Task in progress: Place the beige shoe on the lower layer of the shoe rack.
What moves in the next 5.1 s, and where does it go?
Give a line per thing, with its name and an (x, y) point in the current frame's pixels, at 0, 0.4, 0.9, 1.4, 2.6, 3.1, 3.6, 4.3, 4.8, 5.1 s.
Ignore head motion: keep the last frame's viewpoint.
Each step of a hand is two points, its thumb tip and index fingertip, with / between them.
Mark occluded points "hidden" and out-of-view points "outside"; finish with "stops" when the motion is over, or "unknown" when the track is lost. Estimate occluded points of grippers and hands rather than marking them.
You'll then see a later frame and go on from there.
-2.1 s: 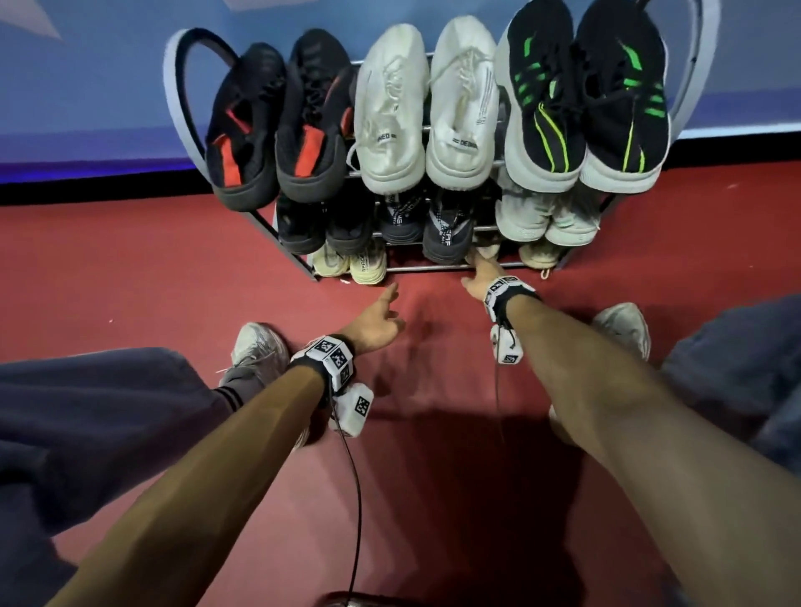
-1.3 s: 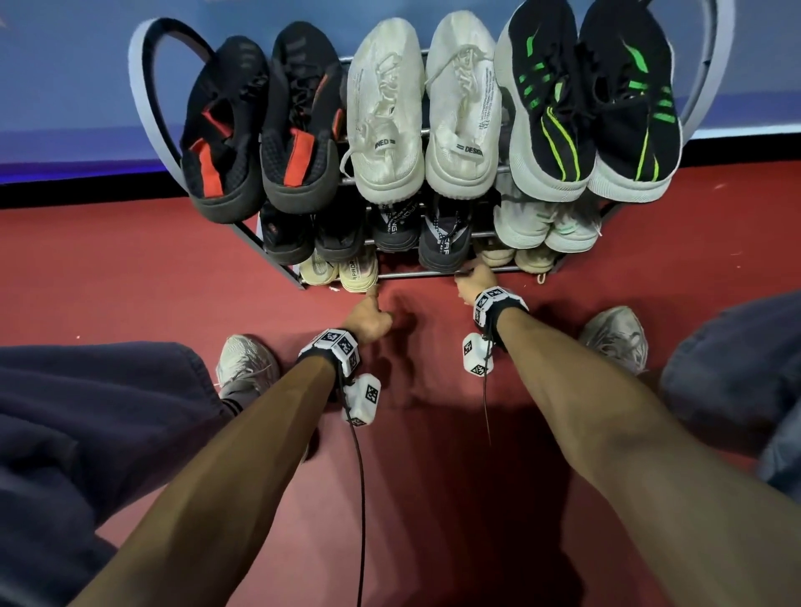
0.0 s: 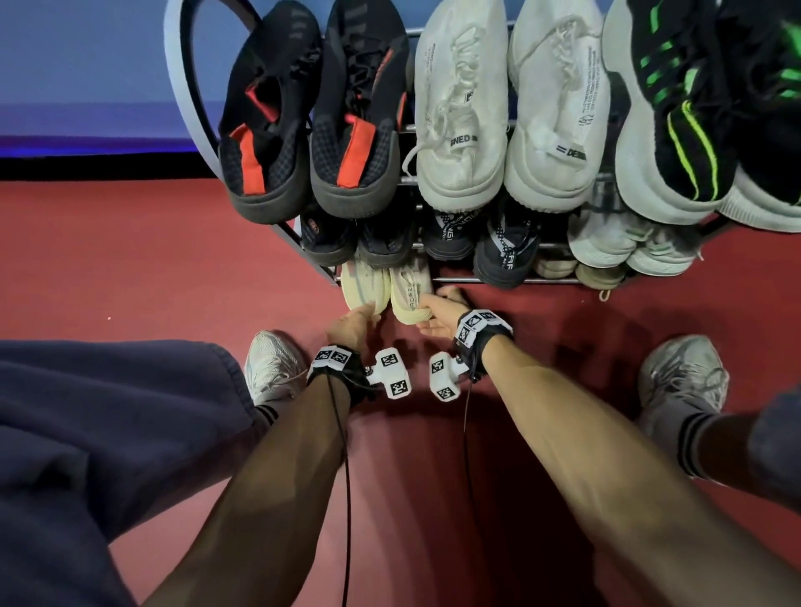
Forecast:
beige sneaker with pink and grey accents: (364, 284) (359, 308) (360, 343) (373, 390) (422, 434) (432, 444) (425, 436) (445, 389) (491, 361) (488, 362)
beige sneaker with pink and grey accents: (411, 288) (416, 304) (417, 311) (431, 317) (432, 328) (433, 325) (370, 347) (380, 397) (421, 368) (419, 366)
left hand: (377, 306)/(383, 316) (369, 347)/(366, 354) (368, 401)/(368, 397) (344, 426)/(341, 432) (432, 378)/(431, 378) (424, 356)/(418, 370) (368, 405)/(372, 390) (360, 429)/(362, 428) (406, 395)/(403, 395) (421, 384)/(409, 388)
right hand: (417, 303)/(428, 296) (426, 332)/(436, 324) (421, 337)/(436, 335) (439, 345)/(449, 344) (420, 409)/(432, 390) (413, 386)/(431, 372) (407, 400)/(437, 385) (455, 364)/(456, 356) (500, 355)/(515, 359) (491, 375)/(517, 358)

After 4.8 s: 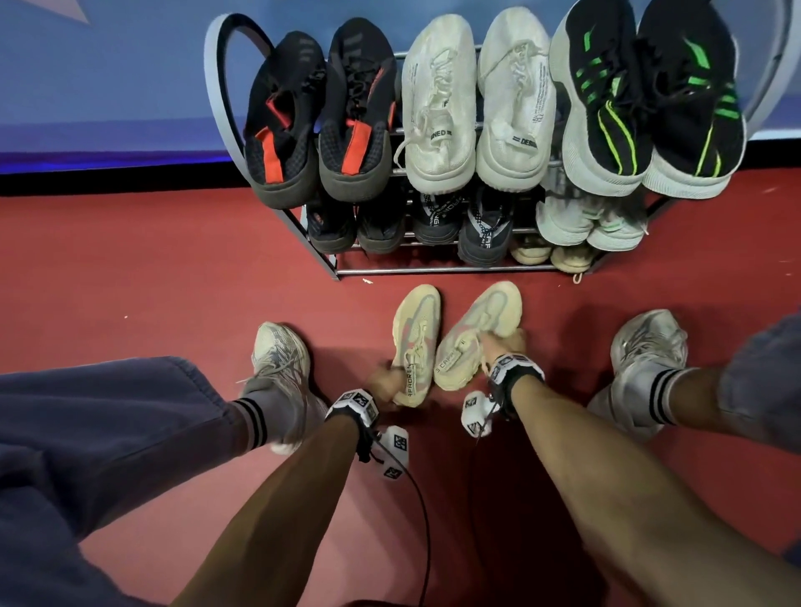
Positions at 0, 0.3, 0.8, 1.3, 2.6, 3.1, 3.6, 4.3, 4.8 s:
beige sneaker with pink and grey accents: (477, 334) (475, 337) (452, 349) (455, 346) (424, 329) (423, 300) (407, 290) (409, 291) (401, 274)
beige sneaker with pink and grey accents: (416, 343) (414, 341) (408, 343) (408, 329) (379, 315) (376, 291) (362, 277) (365, 291) (360, 270)
left hand: (403, 370)/(400, 373) (416, 360)/(405, 366) (398, 375)/(398, 363) (433, 359)/(418, 365) (410, 344)/(396, 347) (408, 326)/(398, 328) (383, 303)/(381, 314) (381, 327)/(379, 331) (365, 294)/(360, 285)
right hand: (486, 332)/(500, 336) (479, 352)/(502, 337) (466, 354)/(477, 333) (463, 353)/(475, 326) (437, 318)/(443, 308) (438, 297)/(447, 272) (400, 317)/(405, 314) (399, 322)/(415, 311) (390, 286)/(402, 276)

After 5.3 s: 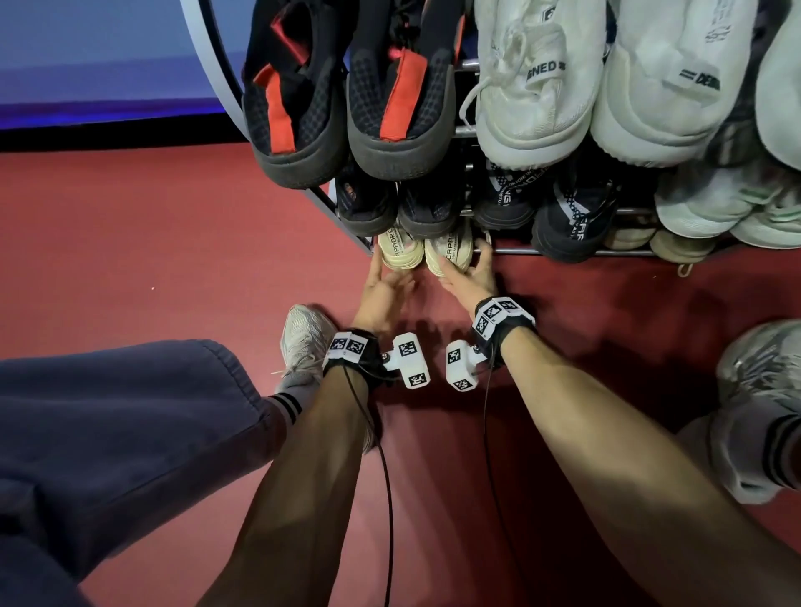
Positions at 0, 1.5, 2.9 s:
left hand: (404, 281)/(380, 254) (413, 247)/(408, 240) (406, 240)/(401, 254)
right hand: (433, 257)/(466, 245) (424, 233)/(449, 231) (421, 254)/(432, 247)

